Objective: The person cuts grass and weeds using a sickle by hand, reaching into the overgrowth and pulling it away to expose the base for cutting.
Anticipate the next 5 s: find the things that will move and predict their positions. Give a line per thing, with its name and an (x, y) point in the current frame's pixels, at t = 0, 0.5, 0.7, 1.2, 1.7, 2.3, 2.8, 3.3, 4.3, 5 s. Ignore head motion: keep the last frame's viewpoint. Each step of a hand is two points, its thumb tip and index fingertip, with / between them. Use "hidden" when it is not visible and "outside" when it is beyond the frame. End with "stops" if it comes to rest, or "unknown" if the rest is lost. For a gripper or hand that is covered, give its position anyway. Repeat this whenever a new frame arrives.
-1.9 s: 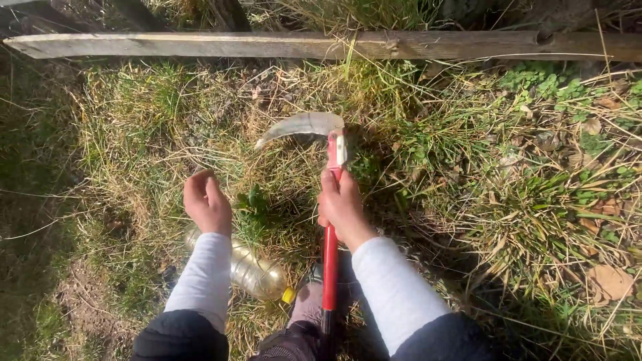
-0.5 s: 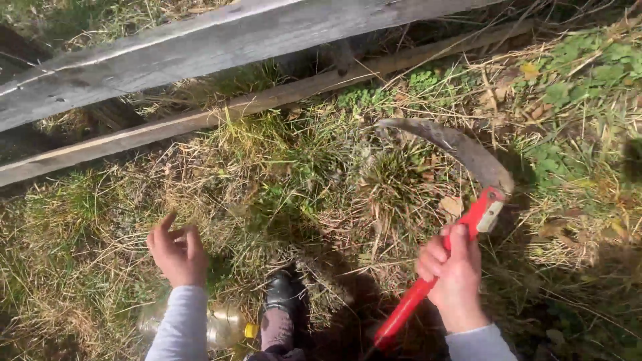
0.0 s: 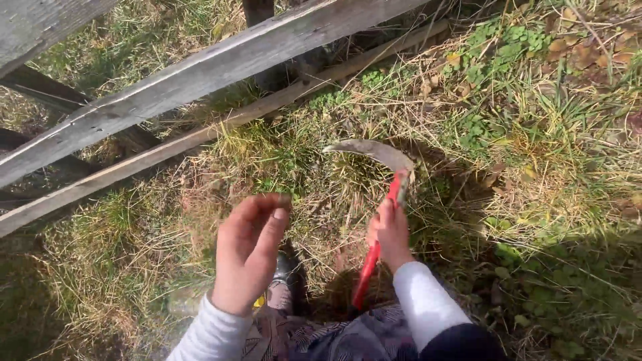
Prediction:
sickle with red handle: (399, 186) (428, 198) (419, 190) (397, 189) (376, 182) (387, 204) (423, 207) (405, 203) (414, 216) (390, 200)
left hand: (284, 216)/(292, 204) (340, 180)/(320, 161) (350, 163)/(319, 142) (344, 155)/(333, 129) (336, 155)/(338, 132) (327, 155)/(325, 141) (351, 177)/(329, 170) (347, 174)/(344, 185) (313, 194)/(315, 200) (314, 169)/(311, 178)
right hand: (383, 202)/(378, 217) (413, 208)/(402, 215) (405, 200)/(397, 207) (383, 202)/(378, 210) (362, 196)/(363, 202) (371, 222)/(371, 231) (403, 220)/(398, 231) (388, 215)/(385, 226) (391, 226)/(388, 238) (377, 216)/(376, 235)

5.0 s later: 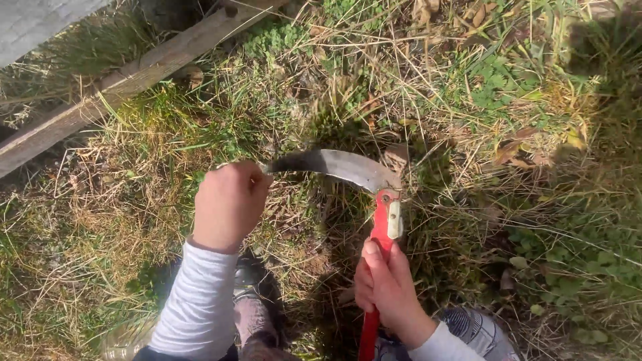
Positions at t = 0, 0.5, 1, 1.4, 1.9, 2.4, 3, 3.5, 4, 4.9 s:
sickle with red handle: (386, 214) outside outside outside outside outside outside outside outside outside
left hand: (265, 176)/(262, 191) (397, 274)/(399, 226) (471, 288)/(460, 276) (474, 292)/(465, 284) (473, 279)/(459, 271) outside outside (530, 137)/(532, 84) (496, 296)/(496, 236) (479, 225)/(478, 200)
right hand: (369, 239)/(373, 272) outside outside outside outside outside outside outside outside outside

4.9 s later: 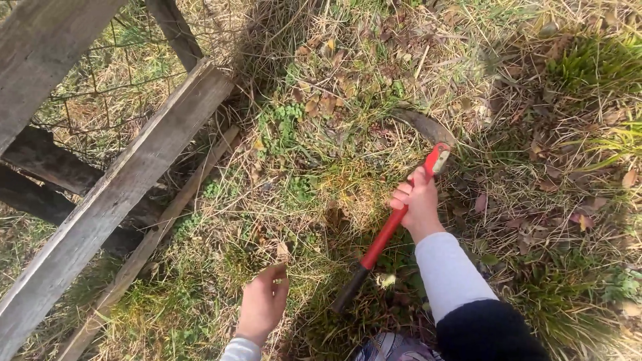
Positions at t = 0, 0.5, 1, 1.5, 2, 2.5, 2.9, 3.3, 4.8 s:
sickle with red handle: (435, 159) (460, 164) (433, 152) (430, 168) (421, 222) (374, 231) (547, 155) hidden hidden
left hand: (288, 279)/(287, 265) (383, 128)/(346, 98) (368, 110)/(361, 96) (362, 117)/(360, 105) (263, 239)/(267, 215) (208, 253)/(205, 215) (172, 256)/(191, 212) (196, 198)/(246, 149) outside
right hand: (418, 167)/(411, 178) (438, 172)/(431, 179) (412, 161)/(404, 168) (411, 183)/(408, 191) (398, 239)/(398, 253) (345, 253)/(338, 266) (465, 185)/(440, 215) unknown

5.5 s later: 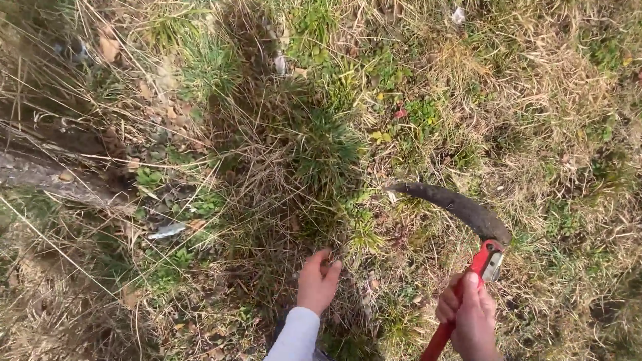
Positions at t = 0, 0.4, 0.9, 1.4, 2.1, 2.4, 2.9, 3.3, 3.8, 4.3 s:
sickle with red handle: (487, 260) (410, 223) (373, 193) (365, 156) (351, 138) (319, 129) (358, 128) (441, 175) (415, 185) (366, 174)
left hand: (339, 262)/(329, 249) (302, 186)/(283, 176) (315, 162)/(305, 175) (297, 145)/(297, 165) (309, 165)/(310, 177) (309, 164)/(309, 176) (311, 167)/(309, 176) (323, 194)/(307, 189) (335, 169)/(314, 168) (316, 171)/(314, 174)
right hand: (468, 272)/(450, 286) (395, 233)/(382, 243) (360, 203)/(353, 215) (360, 167)/(354, 183) (352, 150)/(359, 163) (323, 137)/(334, 144) (365, 144)/(375, 152) (438, 191)/(441, 199) (408, 201)/(410, 212) (362, 183)/(356, 193)

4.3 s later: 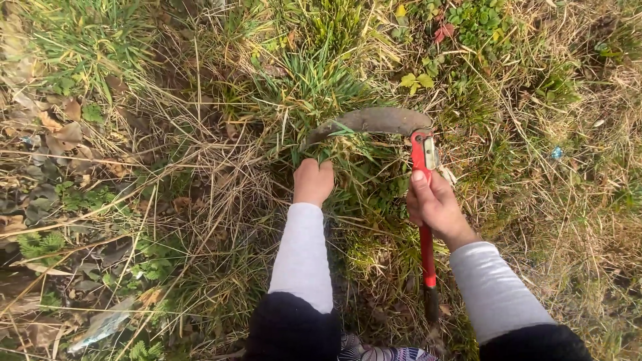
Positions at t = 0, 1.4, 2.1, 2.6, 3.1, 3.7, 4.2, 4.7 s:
sickle with red handle: (422, 152) (367, 168) (488, 208) (524, 214) (528, 216) (417, 144) (374, 98) (338, 96)
handful of green grass blades: (339, 155) (337, 172) (346, 200) (341, 242) stops
left hand: (323, 163)/(320, 168) (314, 159)/(321, 163) (326, 227)/(322, 236) (331, 166)/(350, 119) (328, 117)/(310, 74) (280, 121)/(273, 113) (272, 111)/(273, 114) (273, 105)/(275, 110)
right hand: (417, 171)/(410, 191) (362, 192)/(368, 203) (473, 225)/(470, 247) (501, 225)/(492, 246) (503, 226)/(492, 248) (397, 169)/(386, 181) (367, 128)/(365, 141) (352, 104)/(364, 118)

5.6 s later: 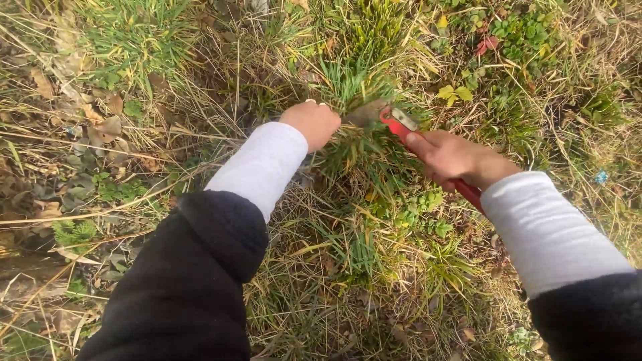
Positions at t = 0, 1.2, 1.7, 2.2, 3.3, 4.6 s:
sickle with red handle: (398, 122) (551, 217) (545, 215) (428, 162) (563, 207) (561, 208)
left hand: (323, 128)/(322, 132) (367, 165)/(329, 153) (330, 156)/(325, 150) (329, 141)/(320, 143) (367, 222)/(360, 178) (358, 98)/(343, 39)
right hand: (414, 138)/(415, 166) (538, 251)/(540, 279) (524, 243)/(522, 268) (416, 188)/(410, 200) (543, 231)/(539, 260) (533, 231)/(528, 253)

